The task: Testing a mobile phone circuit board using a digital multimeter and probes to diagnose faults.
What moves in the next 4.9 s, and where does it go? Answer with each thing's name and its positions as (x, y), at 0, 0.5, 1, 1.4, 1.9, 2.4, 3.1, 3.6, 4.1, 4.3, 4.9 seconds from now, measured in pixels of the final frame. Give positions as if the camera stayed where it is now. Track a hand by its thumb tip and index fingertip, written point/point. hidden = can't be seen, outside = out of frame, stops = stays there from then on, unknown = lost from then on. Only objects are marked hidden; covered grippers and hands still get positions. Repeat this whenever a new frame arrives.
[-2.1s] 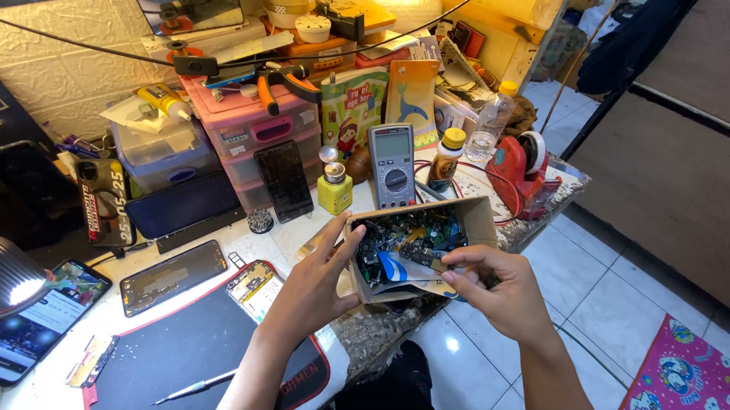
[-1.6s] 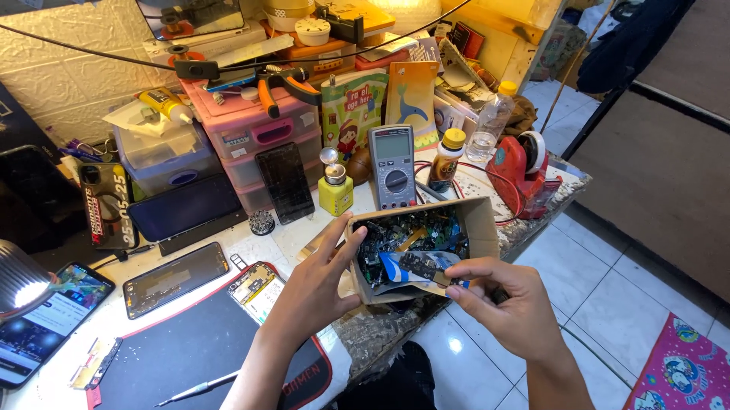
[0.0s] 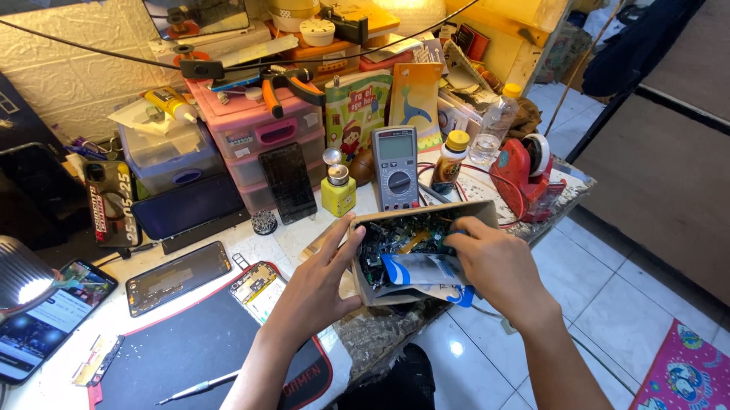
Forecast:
right hand: (463, 249)/(450, 245) (390, 249)/(377, 224) (401, 242)/(407, 239) (434, 236)/(422, 226) (451, 238)/(440, 210) (427, 242)/(418, 233) (413, 241)/(409, 241) (404, 243)/(401, 232) (419, 255)/(407, 248) (425, 254)/(409, 249) (418, 250)/(410, 250)

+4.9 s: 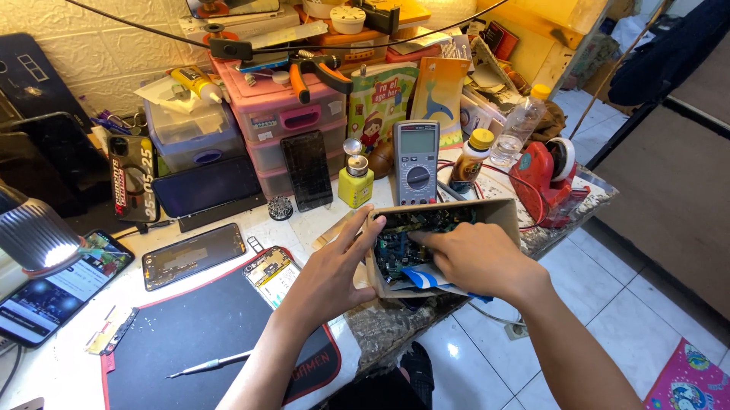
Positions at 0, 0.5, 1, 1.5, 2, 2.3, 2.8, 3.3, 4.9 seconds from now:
cardboard box of spare parts: (444, 248) (443, 251) (444, 253) (447, 253) (446, 253) (446, 253) (446, 253) (446, 255) (520, 243)
left hand: (367, 290)/(383, 215) (369, 289)/(387, 218) (368, 289)/(387, 217) (370, 291)/(391, 218) (369, 291)/(390, 219) (369, 291)/(389, 219) (372, 296)/(389, 225) (368, 297)/(384, 223) (372, 273)/(381, 227)
right hand: (435, 248)/(426, 248) (423, 241)/(433, 251) (439, 260)/(447, 262) (428, 252)/(416, 242) (417, 244)/(414, 241) (418, 247)/(413, 243) (494, 210)/(489, 197) (493, 224)/(488, 211) (578, 229)/(582, 249)

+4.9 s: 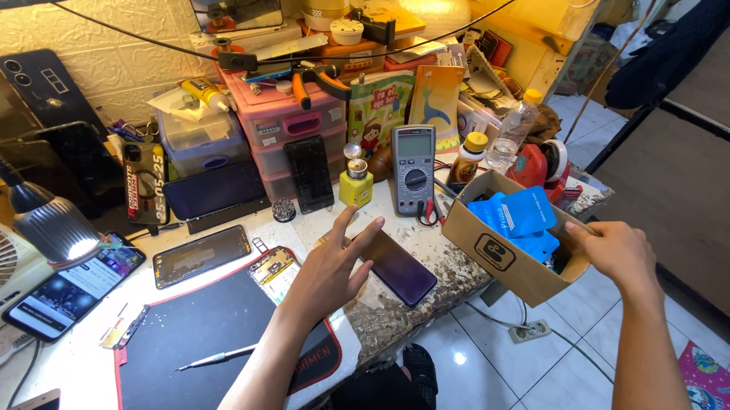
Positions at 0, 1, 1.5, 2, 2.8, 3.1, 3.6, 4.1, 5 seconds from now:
cardboard box of spare parts: (517, 237) hidden hidden hidden hidden hidden hidden hidden (405, 234)
small green circuit board: hidden hidden hidden (372, 239) (183, 236) (185, 244) (181, 242) (188, 241) (191, 245)
left hand: (372, 265)/(380, 220) (372, 259)/(385, 216) (373, 259)/(377, 213) (332, 236)/(332, 190) (168, 249)/(170, 232) (167, 253)/(168, 235) (155, 250)/(159, 235) (167, 254)/(170, 236) (161, 248)/(184, 253)

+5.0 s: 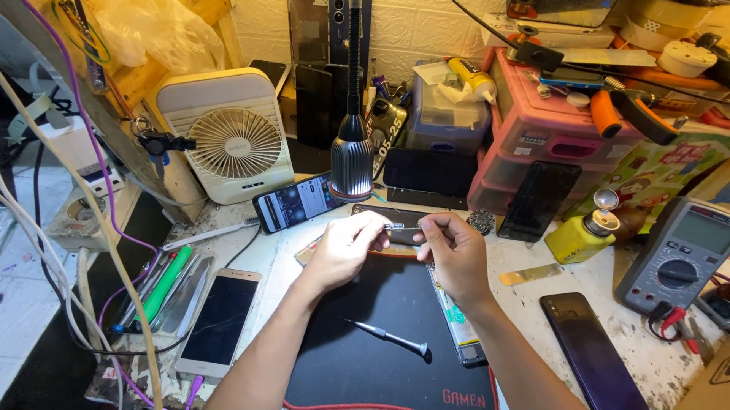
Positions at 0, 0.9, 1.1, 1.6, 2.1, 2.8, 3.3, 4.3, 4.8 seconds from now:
left hand: (380, 219)/(393, 232) (382, 219)/(395, 234) (383, 220)/(395, 237) (387, 222)/(394, 246) (381, 219)/(395, 216) (391, 235)/(391, 220) (390, 234)/(391, 220) (388, 232)/(390, 220) (390, 232)/(392, 213)
right hand: (427, 221)/(419, 221) (430, 219)/(422, 221) (431, 218)/(424, 223) (437, 216)/(427, 228) (434, 218)/(424, 219) (425, 224)/(415, 227) (421, 226)/(411, 229) (423, 227)/(408, 234) (420, 230)/(418, 222)

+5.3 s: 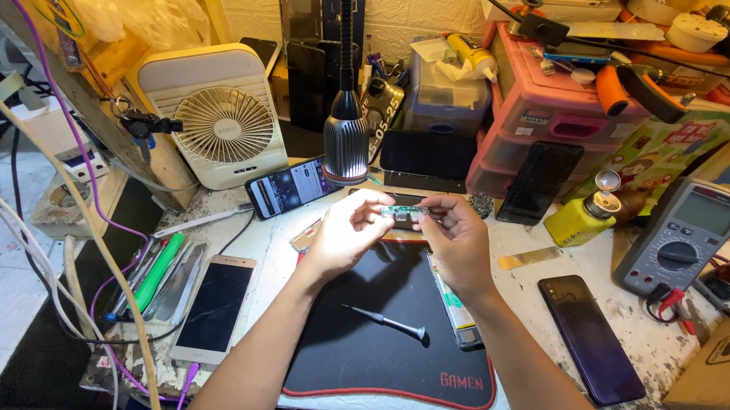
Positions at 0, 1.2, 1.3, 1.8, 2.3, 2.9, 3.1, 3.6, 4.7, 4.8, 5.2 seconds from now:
small green circuit board: (404, 212) (374, 229) (376, 229) (376, 232) (375, 229) (373, 231) (373, 230) (385, 234) stops
left hand: (392, 221)/(393, 200) (364, 243)/(368, 221) (365, 245)/(368, 222) (366, 246)/(367, 224) (365, 246)/(367, 223) (364, 246)/(368, 225) (366, 244)/(369, 223) (370, 241)/(374, 235) (374, 226)/(384, 247) stops
right hand: (421, 219)/(423, 204) (394, 232)/(396, 219) (394, 232)/(395, 219) (396, 233)/(395, 221) (400, 230)/(393, 220) (398, 234)/(390, 228) (400, 232)/(391, 225) (409, 230)/(398, 226) (408, 225)/(398, 215) stops

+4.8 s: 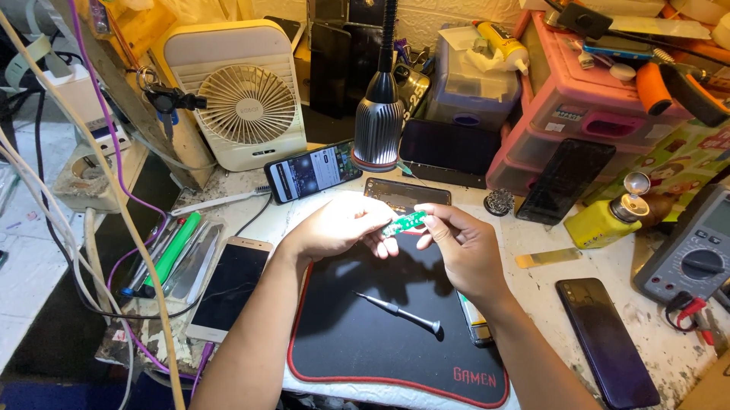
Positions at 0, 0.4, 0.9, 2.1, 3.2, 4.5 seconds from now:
small green circuit board: (405, 223) (406, 223) (406, 223) (412, 234) (401, 207) (399, 208)
left hand: (398, 216)/(406, 237) (397, 215)/(405, 238) (398, 216)/(406, 240) (407, 240)/(418, 244) (401, 218)/(407, 216) (401, 220)/(405, 217)
right hand: (431, 217)/(421, 207) (432, 217)/(423, 207) (433, 215)/(422, 207) (428, 220)/(424, 204) (406, 226)/(403, 229) (414, 225)/(405, 230)

